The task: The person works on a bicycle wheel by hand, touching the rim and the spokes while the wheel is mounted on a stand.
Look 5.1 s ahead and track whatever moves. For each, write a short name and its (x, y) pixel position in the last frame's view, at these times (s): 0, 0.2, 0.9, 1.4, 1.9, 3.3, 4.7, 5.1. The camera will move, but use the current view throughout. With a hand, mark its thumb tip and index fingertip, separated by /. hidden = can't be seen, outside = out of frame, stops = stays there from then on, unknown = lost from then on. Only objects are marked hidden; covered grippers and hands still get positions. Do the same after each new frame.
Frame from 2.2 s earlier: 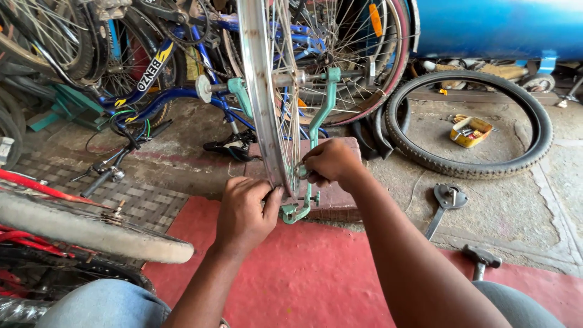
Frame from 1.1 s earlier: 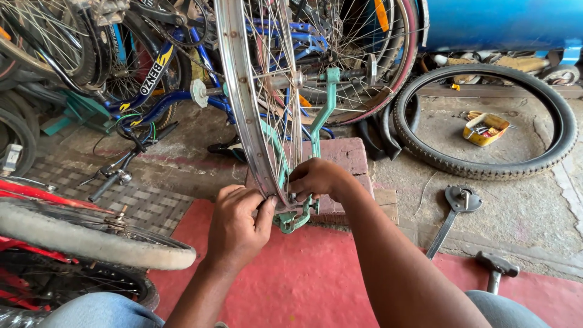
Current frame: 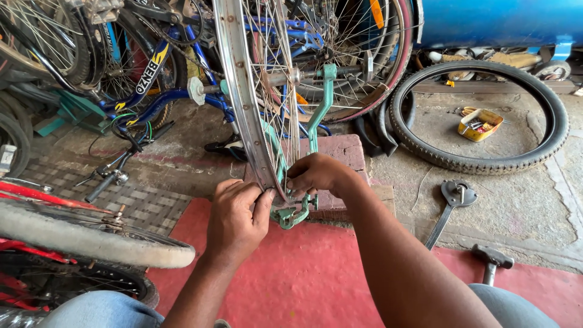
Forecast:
silver spoked bicycle wheel without tire: (262, 80) (262, 80) (254, 79) (259, 81) (253, 84) (251, 86) stops
small metal spoke wrench: (291, 190) (290, 187) (287, 178) (282, 178) (277, 186) (277, 188) hidden hidden
left hand: (271, 192)/(261, 206) (271, 191)/(260, 206) (259, 192)/(253, 202) (246, 196)/(243, 201) (243, 197)/(241, 203) (239, 201)/(239, 206) stops
right hand: (292, 187)/(288, 179) (291, 195)/(286, 179) (290, 176)/(287, 169) (284, 180)/(284, 172) (273, 184)/(278, 180) (276, 182)/(274, 179) (254, 187)/(270, 183) (263, 188)/(270, 184)

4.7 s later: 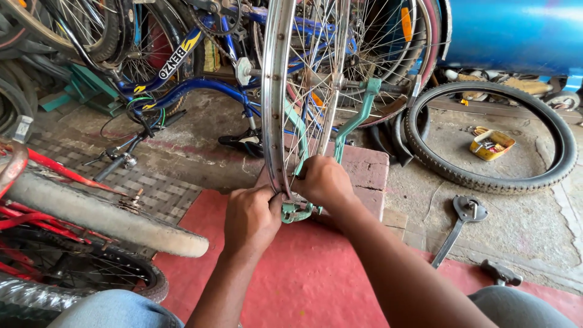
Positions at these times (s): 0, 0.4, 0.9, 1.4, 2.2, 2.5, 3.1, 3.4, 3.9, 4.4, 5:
silver spoked bicycle wheel without tire: (305, 80) (304, 84) (306, 82) (313, 79) (306, 81) (307, 81) (307, 77) (319, 85) (323, 89) (312, 89) (307, 93)
small metal spoke wrench: hidden hidden (302, 189) (311, 182) hidden hidden hidden hidden hidden hidden hidden
left hand: (281, 195)/(278, 198) (279, 196)/(277, 201) (283, 196)/(278, 204) (288, 194)/(283, 200) (285, 198)/(281, 202) (285, 197)/(280, 205) (293, 204)/(291, 208) (308, 215)/(305, 218) (287, 207)/(285, 200) (287, 208)/(289, 199) (283, 216)/(287, 210)
right hand: (291, 182)/(305, 180) (299, 184)/(304, 181) (300, 178)/(300, 181) (317, 179)/(316, 178) (300, 185)/(298, 180) (300, 191)/(295, 179) (330, 179)/(327, 174) (344, 203)/(347, 198) (366, 210)/(353, 204) (351, 92)/(346, 111) (340, 219)/(343, 221)

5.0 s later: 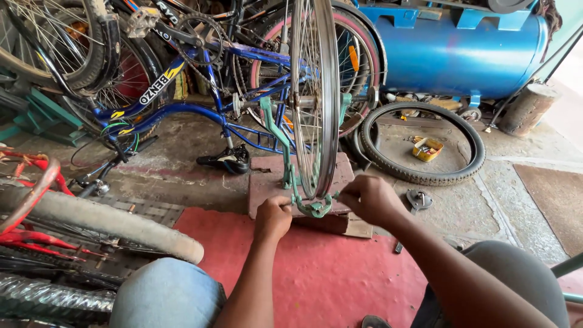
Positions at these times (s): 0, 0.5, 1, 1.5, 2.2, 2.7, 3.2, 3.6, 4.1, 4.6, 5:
small metal spoke wrench: hidden hidden hidden hidden hidden hidden hidden (345, 177) (326, 177) (319, 183) (319, 179)
left hand: (287, 204)/(288, 199) (283, 209)/(285, 198) (287, 204)/(287, 193) (321, 168)/(315, 163) (321, 178)/(314, 174) (323, 165)/(315, 161) (322, 177)/(314, 174) (317, 201)/(304, 179) (319, 204)/(307, 194) (321, 203)/(311, 194) (322, 202)/(312, 194)
right hand: (341, 191)/(343, 194) (345, 189)/(348, 189) (344, 191)/(347, 190) (344, 192)/(348, 192) (343, 193)/(347, 192) (343, 193)/(347, 193) (343, 195)/(346, 194) (345, 181)/(341, 173) (328, 178)/(330, 175) (320, 181)/(322, 178) (320, 173)/(322, 173)

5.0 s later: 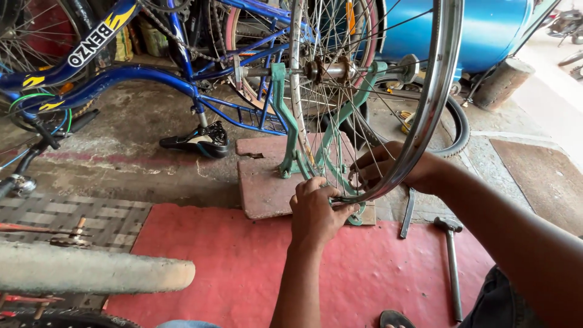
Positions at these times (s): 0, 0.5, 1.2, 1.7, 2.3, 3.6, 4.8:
small metal spoke wrench: (355, 179) (359, 186) (357, 178) (356, 173) (358, 188) (342, 181) (338, 182)
right hand: (362, 174)/(355, 171) (355, 179)/(362, 179) (351, 188)/(365, 187) (360, 176)/(354, 170) (354, 181)/(367, 180) (347, 184)/(347, 178) (339, 185)/(334, 183)

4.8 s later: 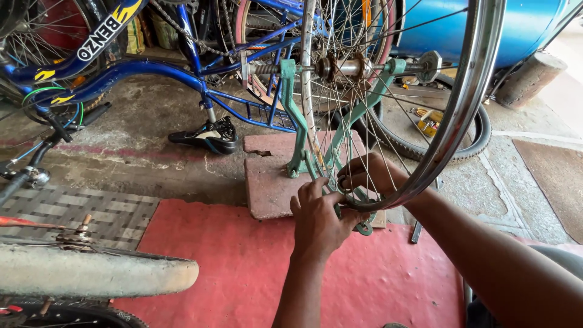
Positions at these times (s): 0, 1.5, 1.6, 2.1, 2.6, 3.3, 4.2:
silver spoked bicycle wheel without tire: (378, 69) (376, 69) (376, 68) (376, 69) (375, 69) (370, 66) (360, 61)
left hand: (369, 215)/(345, 203) (368, 215)/(344, 201) (367, 215)/(344, 201) (365, 216)/(343, 201) (366, 217)/(343, 203) (367, 218)/(344, 207) (323, 205)/(308, 191)
right hand: (346, 188)/(342, 185) (336, 186)/(358, 183) (336, 186)/(358, 183) (337, 186)/(355, 183) (340, 184)/(351, 182) (342, 198)/(338, 184) (400, 188)/(386, 186)

